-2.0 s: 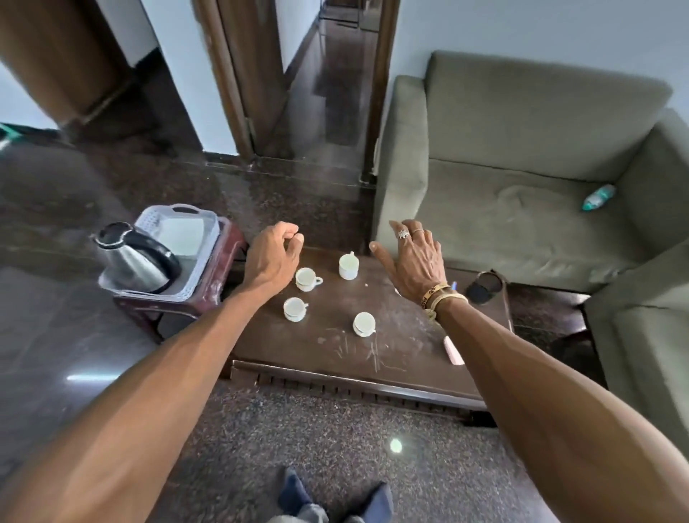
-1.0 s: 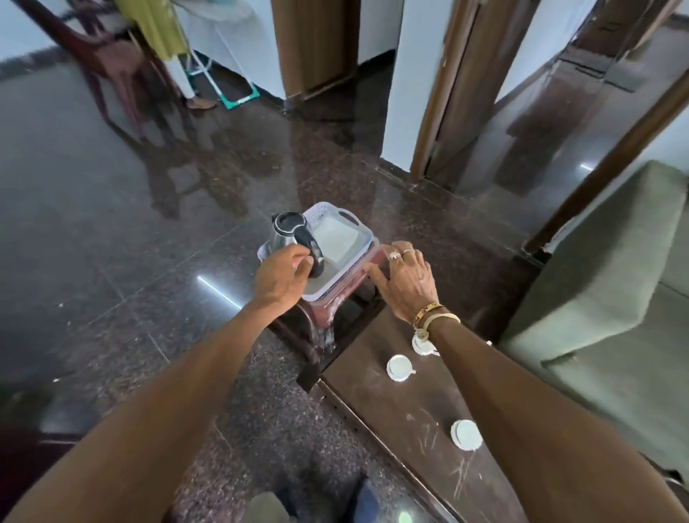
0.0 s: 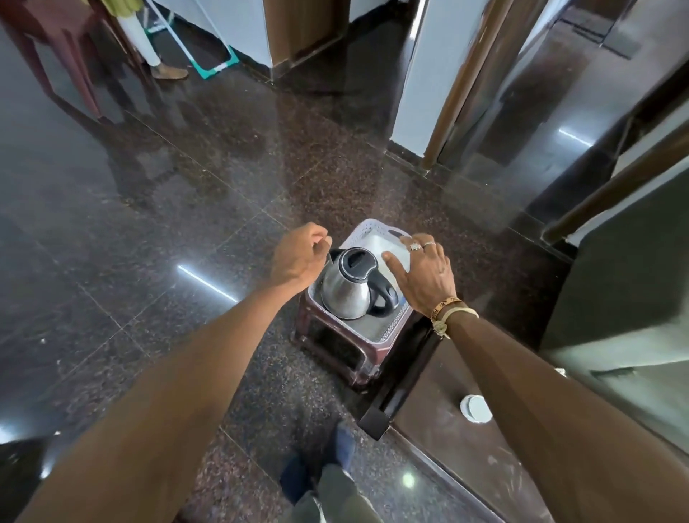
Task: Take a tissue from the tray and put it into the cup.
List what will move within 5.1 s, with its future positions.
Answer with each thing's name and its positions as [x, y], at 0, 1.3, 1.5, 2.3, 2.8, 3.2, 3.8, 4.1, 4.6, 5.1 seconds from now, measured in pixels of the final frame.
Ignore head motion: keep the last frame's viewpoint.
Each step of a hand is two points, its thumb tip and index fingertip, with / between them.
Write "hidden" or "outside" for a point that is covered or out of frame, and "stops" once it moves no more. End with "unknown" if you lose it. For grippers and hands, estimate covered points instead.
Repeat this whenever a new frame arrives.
clear zip bag with blue seal: [381, 249] [381, 249] [386, 261] [388, 263] [402, 228] [414, 215] [446, 221] [473, 209] [473, 234] [457, 243]
stack of white tissues: [380, 248] [380, 248] [385, 260] [387, 262] [402, 228] [412, 214] [444, 221] [470, 209] [471, 235] [455, 243]
left hand: [329, 236]/[326, 234] [378, 245]/[371, 233] [379, 249]/[371, 234] [380, 236]/[378, 235] [387, 199]/[385, 200] [394, 183]/[396, 183] [435, 190]/[418, 191] [509, 179]/[474, 178] [453, 207]/[453, 209] [472, 209]/[469, 212]
right hand: [387, 253]/[405, 242] [404, 254]/[420, 246] [406, 258]/[418, 249] [411, 264]/[419, 252] [425, 236]/[437, 238] [447, 213]/[447, 217] [502, 215]/[481, 203] [497, 207]/[483, 190] [515, 215]/[498, 202] [474, 229]/[482, 221]

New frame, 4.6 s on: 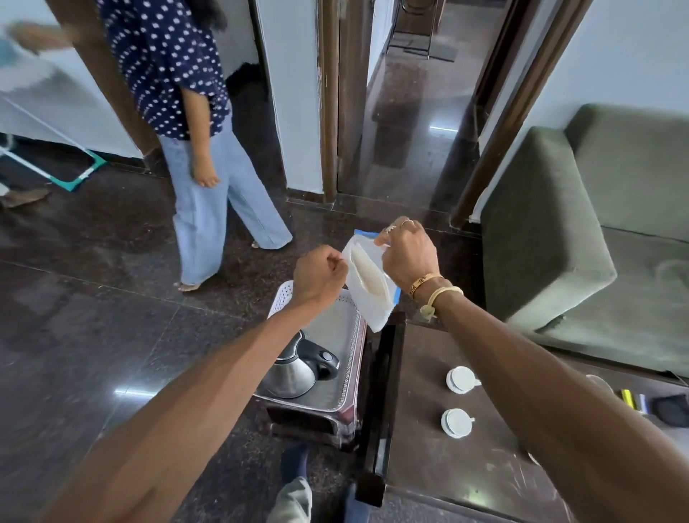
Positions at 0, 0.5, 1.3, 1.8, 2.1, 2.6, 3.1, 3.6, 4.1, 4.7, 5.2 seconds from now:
clear zip bag with blue seal: [370, 280] [359, 294] [331, 303] [334, 319] [335, 317] [345, 309] [364, 268] [347, 271] [346, 272] [350, 282] [364, 282]
stack of white tissues: [369, 281] [358, 295] [331, 303] [332, 320] [333, 318] [343, 309] [363, 271] [349, 270] [347, 273] [347, 281] [360, 285]
left hand: [341, 263]/[343, 265] [357, 262]/[356, 265] [340, 262]/[344, 265] [359, 290]/[361, 293] [360, 283]/[359, 289] [356, 264]/[355, 270] [352, 238]/[352, 246] [362, 268]/[357, 258] [350, 275]/[332, 264] [338, 277]/[336, 265] [362, 274]/[370, 266]
right hand: [397, 250]/[379, 243] [370, 275]/[375, 262] [366, 304]/[351, 302] [391, 335]/[385, 334] [367, 335]/[362, 330] [368, 299]/[355, 288] [387, 274]/[393, 253] [357, 247]/[352, 248] [363, 250]/[358, 247] [370, 282]/[361, 283] [362, 264]/[354, 268]

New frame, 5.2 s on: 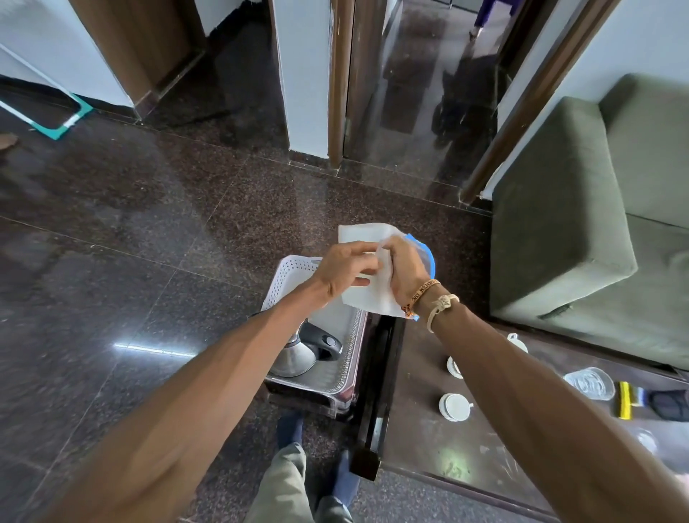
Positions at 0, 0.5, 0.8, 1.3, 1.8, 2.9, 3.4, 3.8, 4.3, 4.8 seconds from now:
clear zip bag with blue seal: [379, 272] [375, 264] [364, 280] [337, 250] [318, 273] [310, 295] [313, 297] [311, 280] stops
stack of white tissues: [374, 274] [367, 263] [358, 277] [477, 231] [355, 276] [336, 296] [340, 299] [344, 279] [397, 286] [490, 338]
left hand: [377, 263]/[385, 253] [343, 238]/[327, 225] [329, 245]/[330, 252] [292, 219]/[294, 228] [295, 241]/[293, 249] [302, 293]/[295, 288] [295, 284]/[301, 283] [335, 253]/[331, 274] [391, 272]/[390, 273] [485, 310]/[466, 309]
right hand: [377, 250]/[367, 254] [385, 255]/[376, 252] [374, 272]/[366, 265] [464, 252]/[453, 245] [362, 276]/[359, 275] [349, 290]/[352, 299] [353, 293]/[356, 301] [356, 278]/[355, 277] [410, 270]/[411, 277] [521, 328]/[521, 348]

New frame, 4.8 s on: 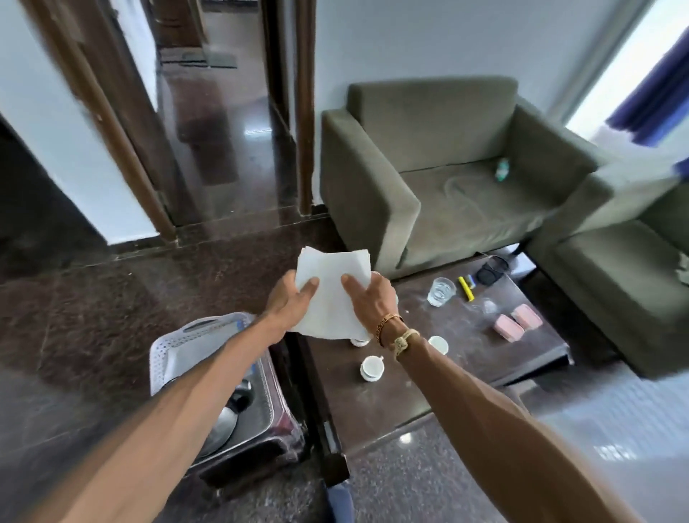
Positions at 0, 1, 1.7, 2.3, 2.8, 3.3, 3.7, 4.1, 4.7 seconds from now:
stack of white tissues: [333, 292] [609, 326] [627, 278] [571, 257] [549, 268] [531, 263] [505, 244] [492, 247] [496, 253]
left hand: [318, 276]/[310, 283] [611, 304]/[588, 300] [631, 264]/[612, 262] [579, 254]/[567, 258] [555, 271]/[551, 273] [540, 267]/[537, 267] [509, 253]/[508, 253] [496, 256]/[492, 256] [495, 264]/[489, 261]
right hand: [344, 273]/[354, 286] [637, 325]/[639, 336] [649, 279]/[644, 287] [583, 260]/[584, 263] [562, 266]/[570, 261] [547, 262]/[549, 260] [519, 246]/[524, 247] [505, 249]/[509, 252] [505, 255]/[510, 259]

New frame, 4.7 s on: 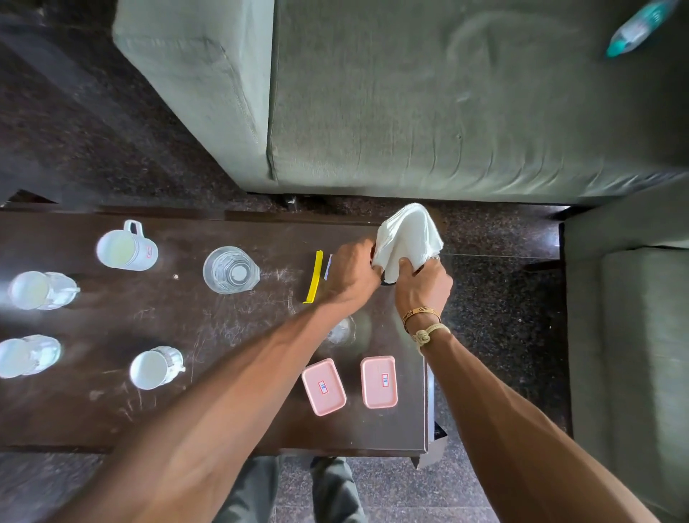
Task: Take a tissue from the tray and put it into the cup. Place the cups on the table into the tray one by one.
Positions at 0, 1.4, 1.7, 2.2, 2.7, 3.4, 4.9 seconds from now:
stack of white tissues: [407, 239] [395, 254] [395, 260] [390, 258] [384, 256] [384, 256] hidden
left hand: [373, 265]/[370, 252] [375, 258]/[367, 255] [376, 268]/[367, 269] [377, 276]/[361, 270] [370, 288]/[358, 268] outside unknown
right hand: [408, 256]/[412, 270] [404, 268]/[410, 289] [394, 273]/[402, 287] [387, 276]/[403, 293] [414, 284]/[428, 277] outside/[379, 428] unknown

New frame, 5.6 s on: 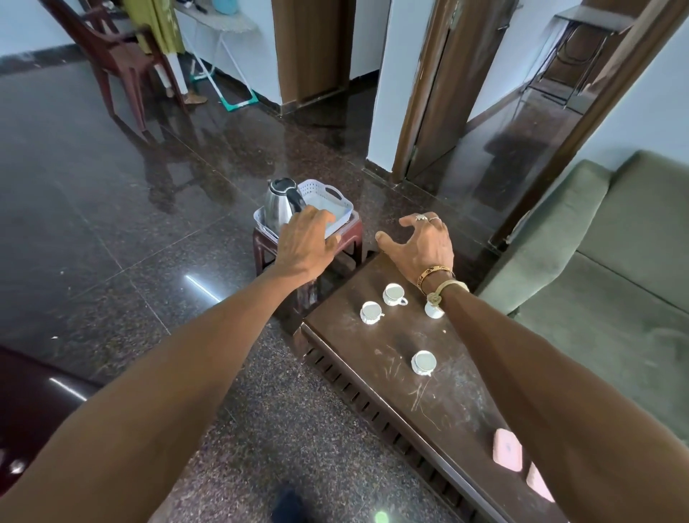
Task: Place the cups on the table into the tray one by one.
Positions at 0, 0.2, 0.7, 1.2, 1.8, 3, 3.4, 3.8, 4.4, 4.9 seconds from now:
small white cup: [371, 313] [371, 313] [371, 313] [371, 313] [371, 313] [370, 312] [366, 314] [355, 261] [328, 188] [322, 169]
left hand: [338, 235]/[330, 219] [318, 226]/[311, 211] [283, 218]/[278, 208] [307, 197]/[304, 188] [328, 218]/[328, 212] [364, 314]/[366, 303] [360, 311]/[365, 307] [348, 265]/[356, 256] [326, 189]/[329, 184] [317, 166]/[321, 169]
right hand: [379, 232]/[401, 224] [355, 221]/[377, 216] [327, 208]/[344, 202] [342, 186]/[356, 183] [356, 212]/[370, 212] [378, 303]/[383, 309] [374, 305]/[373, 308] [364, 251]/[362, 255] [337, 177]/[336, 186] [333, 159]/[328, 165]

